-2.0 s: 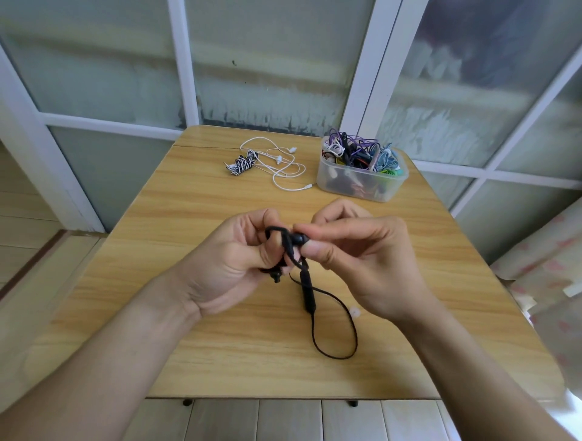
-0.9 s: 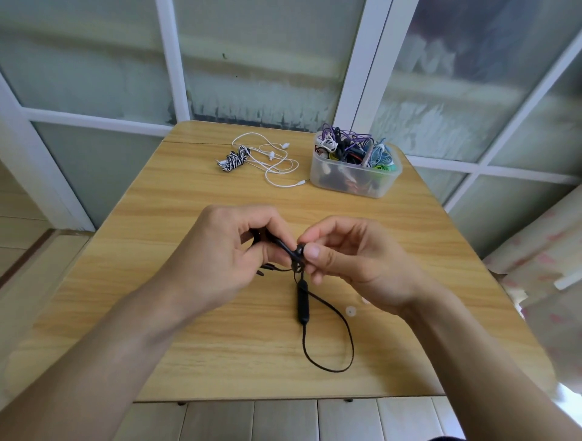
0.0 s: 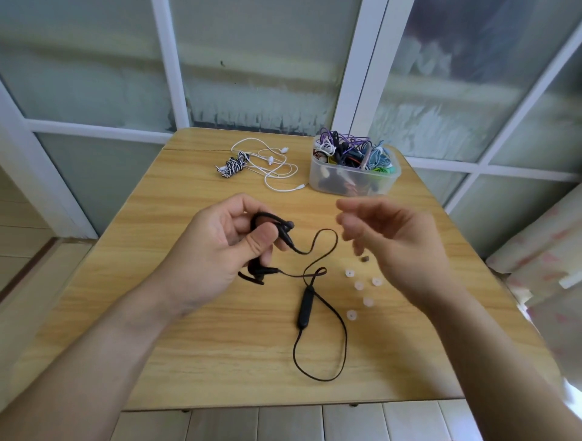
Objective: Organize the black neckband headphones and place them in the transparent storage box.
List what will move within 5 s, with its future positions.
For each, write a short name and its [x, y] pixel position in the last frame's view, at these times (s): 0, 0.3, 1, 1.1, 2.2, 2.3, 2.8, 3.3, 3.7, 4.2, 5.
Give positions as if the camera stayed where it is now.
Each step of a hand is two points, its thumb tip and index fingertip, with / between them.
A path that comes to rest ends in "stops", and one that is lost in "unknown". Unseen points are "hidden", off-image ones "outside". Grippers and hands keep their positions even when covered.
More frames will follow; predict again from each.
black ear tip: [365, 258] [365, 258] [316, 251] [307, 249] [304, 243] [304, 242] hidden hidden hidden hidden hidden
left hand: [285, 229]/[277, 224] [264, 219]/[278, 204] [285, 231]/[278, 200] [288, 233]/[284, 201] [299, 235]/[301, 225] [295, 234]/[300, 224] [296, 243]/[296, 234] [292, 247]/[295, 232] [287, 255]/[293, 244] [279, 253]/[289, 246] [292, 248]/[308, 236]
right hand: [343, 223]/[339, 207] [378, 258]/[366, 255] [316, 264]/[323, 255] [308, 263]/[313, 255] [311, 251]/[308, 235] [308, 251]/[304, 234] [308, 249]/[302, 240] [306, 249]/[303, 243] [310, 244]/[297, 243] [295, 257]/[290, 247] [315, 249]/[308, 248]

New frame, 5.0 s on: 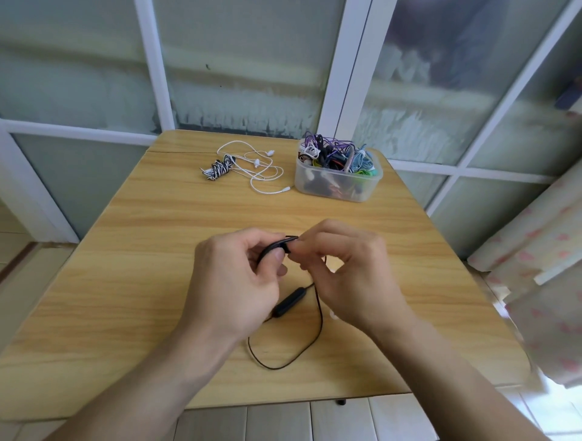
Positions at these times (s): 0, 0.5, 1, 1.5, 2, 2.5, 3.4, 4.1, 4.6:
black neckband headphones: [289, 300] [290, 300] [289, 300] [290, 301] [289, 300] [290, 300] [291, 300] [294, 296] [276, 279]
black ear tip: hidden [289, 243] [299, 243] [302, 248] [298, 243] hidden hidden hidden hidden
left hand: [276, 249]/[291, 237] [279, 248]/[289, 231] [285, 246]/[291, 225] [291, 253]/[300, 237] [282, 251]/[294, 238] [276, 251]/[284, 238] [280, 253]/[291, 230] [315, 325]/[272, 220] [265, 270]/[273, 262]
right hand: [298, 250]/[291, 249] [291, 251]/[295, 243] [302, 253]/[301, 239] [308, 261]/[302, 250] [301, 255]/[305, 247] [296, 248]/[287, 239] [292, 253]/[292, 238] [308, 274]/[293, 262] [279, 294]/[262, 249]

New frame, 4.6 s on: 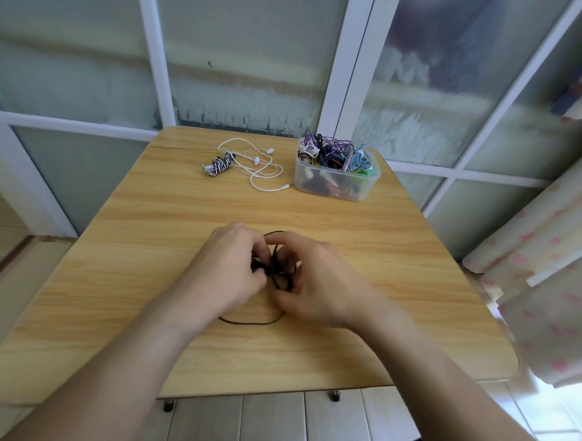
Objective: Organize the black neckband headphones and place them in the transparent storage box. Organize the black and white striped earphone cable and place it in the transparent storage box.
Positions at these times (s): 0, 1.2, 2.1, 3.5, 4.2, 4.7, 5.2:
black neckband headphones: [275, 273] [329, 149] [326, 150] [349, 152] stops
black and white striped earphones: [219, 165] [219, 165] [219, 165] [293, 213] [299, 260] [292, 290] [284, 298]
left hand: [264, 264]/[272, 256] [261, 189]/[262, 183] [271, 200]/[278, 199] [284, 238]/[283, 229] [302, 230]/[295, 218] [314, 247]/[308, 240] [317, 253]/[323, 252]
right hand: [277, 288]/[261, 244] [345, 148]/[355, 149] [349, 145]/[349, 144] [301, 202]/[294, 201] [309, 260]/[310, 248] [374, 256]/[369, 253] [356, 269]/[354, 271]

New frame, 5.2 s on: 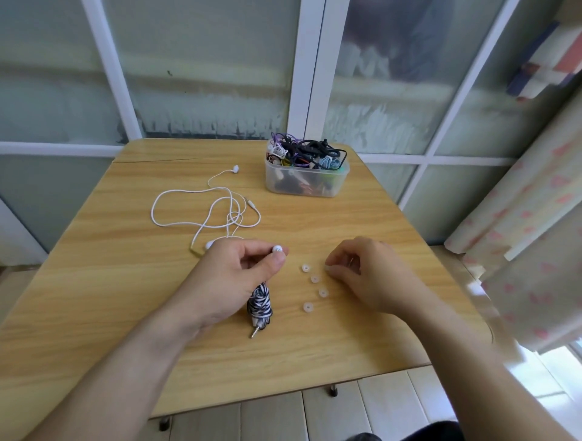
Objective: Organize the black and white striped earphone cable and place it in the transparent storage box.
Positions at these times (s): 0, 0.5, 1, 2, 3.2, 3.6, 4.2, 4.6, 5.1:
black and white striped earphones: [259, 303] [267, 298] [272, 300] [267, 313] [285, 257] [281, 301] [276, 298] [271, 289] [265, 284]
translucent white ear tip: [327, 269] [297, 260] [296, 254] [288, 263] [291, 254] [282, 250] [282, 249] hidden hidden
translucent white ear tip: [323, 293] [323, 293] [323, 293] [323, 293] [323, 293] [323, 293] [321, 290] [314, 277] hidden
left hand: [286, 254]/[293, 252] [279, 254]/[295, 246] [281, 248]/[296, 248] [276, 261]/[288, 260] [277, 256]/[286, 259] [274, 251]/[289, 248] [282, 249]/[291, 249] [260, 236]/[273, 240] [242, 234]/[256, 234]
right hand: [331, 265]/[329, 267] [307, 262]/[295, 258] [305, 257]/[297, 256] [293, 262]/[290, 256] [296, 259]/[291, 249] [332, 258]/[323, 253] [322, 290]/[320, 288] [319, 273]/[318, 269] [288, 280]/[286, 270]

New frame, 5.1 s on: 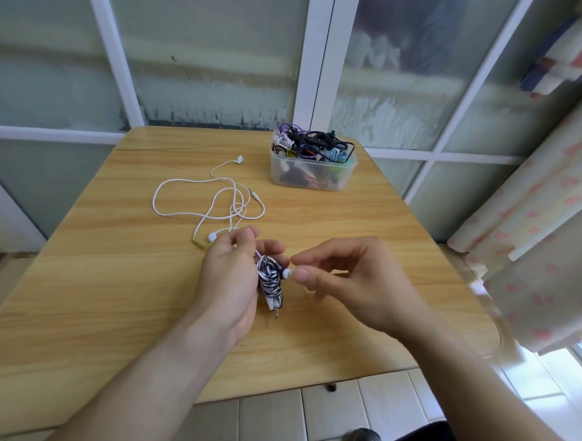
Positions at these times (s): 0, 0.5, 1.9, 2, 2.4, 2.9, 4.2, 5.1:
black and white striped earphones: [270, 278] [263, 294] [266, 311] [267, 311] [264, 305] [253, 306] [259, 250] [260, 263]
translucent white ear tip: hidden hidden [273, 262] [275, 263] [272, 260] [262, 255] hidden hidden
translucent white ear tip: hidden hidden [307, 268] [308, 269] [302, 263] [287, 253] [295, 244] hidden
left hand: [247, 226]/[261, 226] [295, 244]/[296, 245] [305, 274]/[301, 264] [306, 275]/[300, 267] [303, 272]/[293, 265] [293, 264]/[288, 259] [287, 245]/[291, 250] [275, 206]/[278, 209]
right hand: [294, 274]/[292, 264] [301, 260]/[301, 248] [314, 269]/[308, 257] [315, 271]/[307, 260] [311, 272]/[309, 259] [303, 257]/[294, 254] [300, 254]/[296, 248] [266, 267]/[277, 231]

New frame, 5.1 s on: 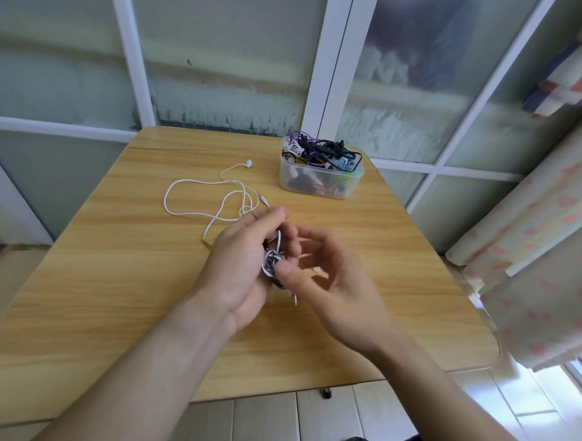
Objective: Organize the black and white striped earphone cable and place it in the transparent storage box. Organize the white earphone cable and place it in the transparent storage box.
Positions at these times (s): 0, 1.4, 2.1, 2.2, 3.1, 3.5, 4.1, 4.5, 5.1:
black and white striped earphones: [275, 266] hidden [327, 141] stops
white earphones: [224, 200] [227, 199] [221, 220] [221, 222] [209, 228] [219, 230] [245, 285] [267, 269] [265, 264]
left hand: [289, 211]/[292, 214] [238, 233]/[234, 218] [196, 207]/[195, 202] [191, 213]/[195, 210] [196, 233]/[211, 227] [229, 236]/[219, 206] [283, 242]/[293, 228] [292, 238]/[292, 215] [284, 227]/[291, 215]
right hand: [278, 270]/[288, 235] [318, 118]/[332, 125] [269, 213]/[246, 196] [280, 194]/[255, 180] [228, 248]/[222, 242] [232, 231]/[233, 233] [284, 233]/[273, 242] [297, 234]/[302, 229] [323, 248]/[322, 235]

